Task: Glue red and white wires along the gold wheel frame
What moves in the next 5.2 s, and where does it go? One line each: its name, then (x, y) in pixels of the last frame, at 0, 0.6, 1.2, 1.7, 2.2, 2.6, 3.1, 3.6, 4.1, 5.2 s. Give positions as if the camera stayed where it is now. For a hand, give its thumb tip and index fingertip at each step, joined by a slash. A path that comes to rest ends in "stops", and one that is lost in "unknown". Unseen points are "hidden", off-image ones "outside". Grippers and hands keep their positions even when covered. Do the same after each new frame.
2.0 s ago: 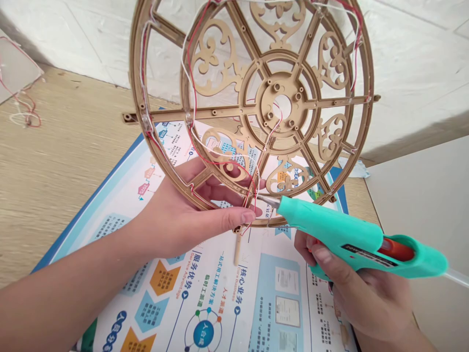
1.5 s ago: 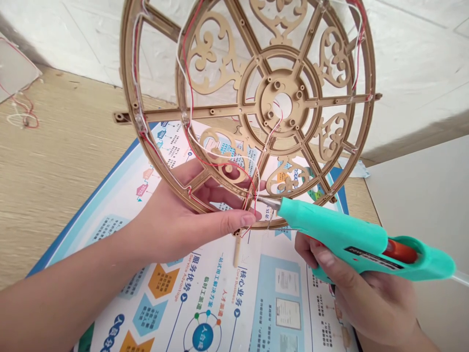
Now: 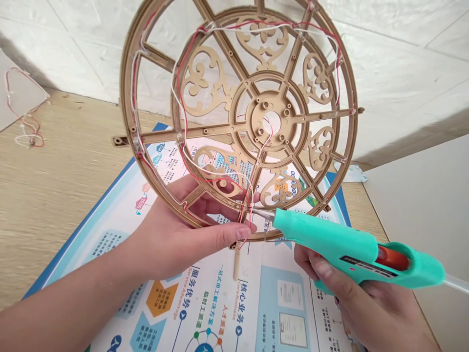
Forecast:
turquoise hot glue gun: (352, 252) (348, 252) (345, 250) (342, 250) (340, 250) (339, 256) (334, 259) (334, 261) (330, 261) (339, 261)
left hand: (255, 232)/(238, 196) (253, 240)/(235, 197) (254, 232)/(236, 195) (256, 231)/(236, 197) (257, 227)/(239, 197) (253, 231)/(234, 197) (257, 226)/(228, 195) (252, 228)/(233, 196) stops
right hand: (303, 255)/(296, 245) (302, 254)/(297, 246) (303, 251)/(289, 249) (306, 256)/(305, 267) (305, 250)/(301, 263) (308, 256)/(332, 292) (307, 258)/(320, 279) (312, 259)/(341, 289) (313, 256)/(348, 287) (311, 255)/(346, 291)

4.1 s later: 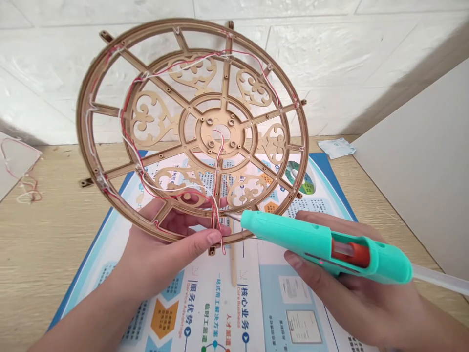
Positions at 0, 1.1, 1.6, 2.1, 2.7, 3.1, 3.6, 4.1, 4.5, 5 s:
gold wheel frame with red and white wires: (217, 133) (219, 130) (220, 134) (225, 138) (213, 123) (134, 89) hidden (133, 109) (176, 128) (198, 136)
turquoise hot glue gun: (318, 245) (321, 242) (316, 234) (314, 229) (444, 150) (352, 186) (323, 172) stops
thin wooden stick: (233, 251) (233, 251) (233, 251) (233, 251) (233, 251) (233, 251) (233, 251) (262, 270) hidden hidden
left hand: (222, 231)/(200, 204) (224, 228)/(203, 203) (226, 228)/(202, 204) (229, 226)/(206, 206) (209, 235)/(190, 207) (158, 251)/(162, 200) (134, 282)/(150, 204) (157, 246)/(165, 199) (187, 233)/(185, 204) (205, 227)/(198, 204)
right hand: (289, 245)/(323, 269) (286, 245)/(321, 274) (284, 241)/(304, 268) (288, 237)/(299, 255) (380, 156)/(380, 184) (321, 196)/(331, 200) (265, 266)/(240, 248) outside unknown

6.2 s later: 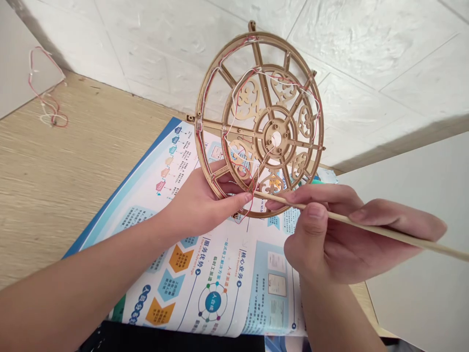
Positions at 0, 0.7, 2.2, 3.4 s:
gold wheel frame with red and white wires: (274, 136) (274, 139) (288, 132) (281, 136)
thin wooden stick: (358, 224) (352, 223) (386, 256) hidden
left hand: (256, 197)/(255, 183) (253, 197)/(252, 185) (268, 205)/(263, 181) (262, 195)/(258, 181)
right hand: (313, 201)/(345, 231) (300, 200)/(348, 225) (298, 210)/(314, 252) unknown

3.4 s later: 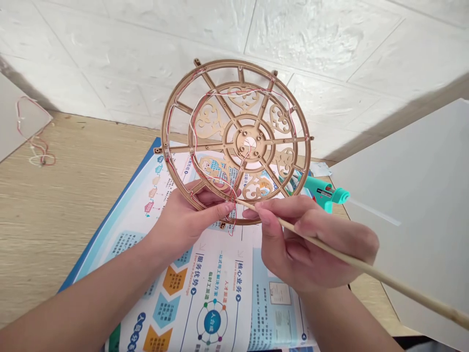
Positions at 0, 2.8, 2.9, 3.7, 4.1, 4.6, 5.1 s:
gold wheel frame with red and white wires: (248, 144) (246, 134) (247, 133) (241, 107) (238, 107) (226, 119) (224, 118)
thin wooden stick: hidden (329, 254) (330, 253) (258, 200) (270, 186) (376, 157) (331, 243)
left hand: (239, 205)/(235, 190) (233, 200)/(232, 187) (232, 200)/(231, 187) (230, 196)/(219, 189) (229, 193)/(220, 185) (220, 186)/(215, 180) (221, 186)/(217, 180)

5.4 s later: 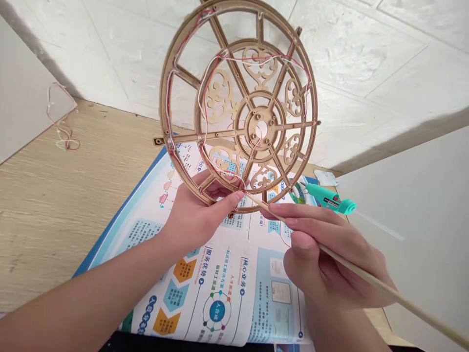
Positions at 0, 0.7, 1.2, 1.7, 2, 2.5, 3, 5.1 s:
thin wooden stick: (349, 265) (348, 269) (359, 274) (354, 273) (351, 269) (328, 274) (371, 254) (339, 255)
left hand: (244, 190)/(241, 185) (247, 193)/(240, 185) (251, 198)/(240, 187) (253, 199)/(241, 189) (251, 198)/(241, 188) (257, 199)/(244, 188) (250, 203)/(242, 188) (248, 203)/(242, 188)
right hand: (288, 226)/(282, 224) (282, 222)/(278, 224) (292, 225)/(287, 226) (285, 223)/(282, 223) (285, 225)/(281, 223) (283, 233)/(269, 241) (333, 233)/(311, 229) (304, 235)/(284, 236)

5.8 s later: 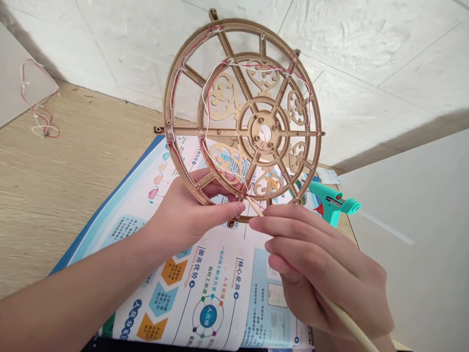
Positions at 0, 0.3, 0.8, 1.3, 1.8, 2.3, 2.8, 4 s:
gold wheel frame with red and white wires: (262, 131) (271, 100) (270, 101) (275, 127) (268, 103) (279, 20) (156, 247) (70, 285)
thin wooden stick: (315, 286) (375, 253) (374, 261) (396, 215) outside (333, 217) (317, 256) hidden
left hand: (247, 205)/(242, 186) (247, 197)/(240, 181) (247, 195)/(244, 183) (249, 200)/(237, 184) (250, 186)/(232, 168) unknown
right hand: (266, 243)/(265, 261) (293, 223)/(289, 221) (288, 211)/(279, 210) (349, 173)/(315, 207) outside/(342, 207) (328, 209)/(299, 221) (326, 308)/(285, 237) unknown

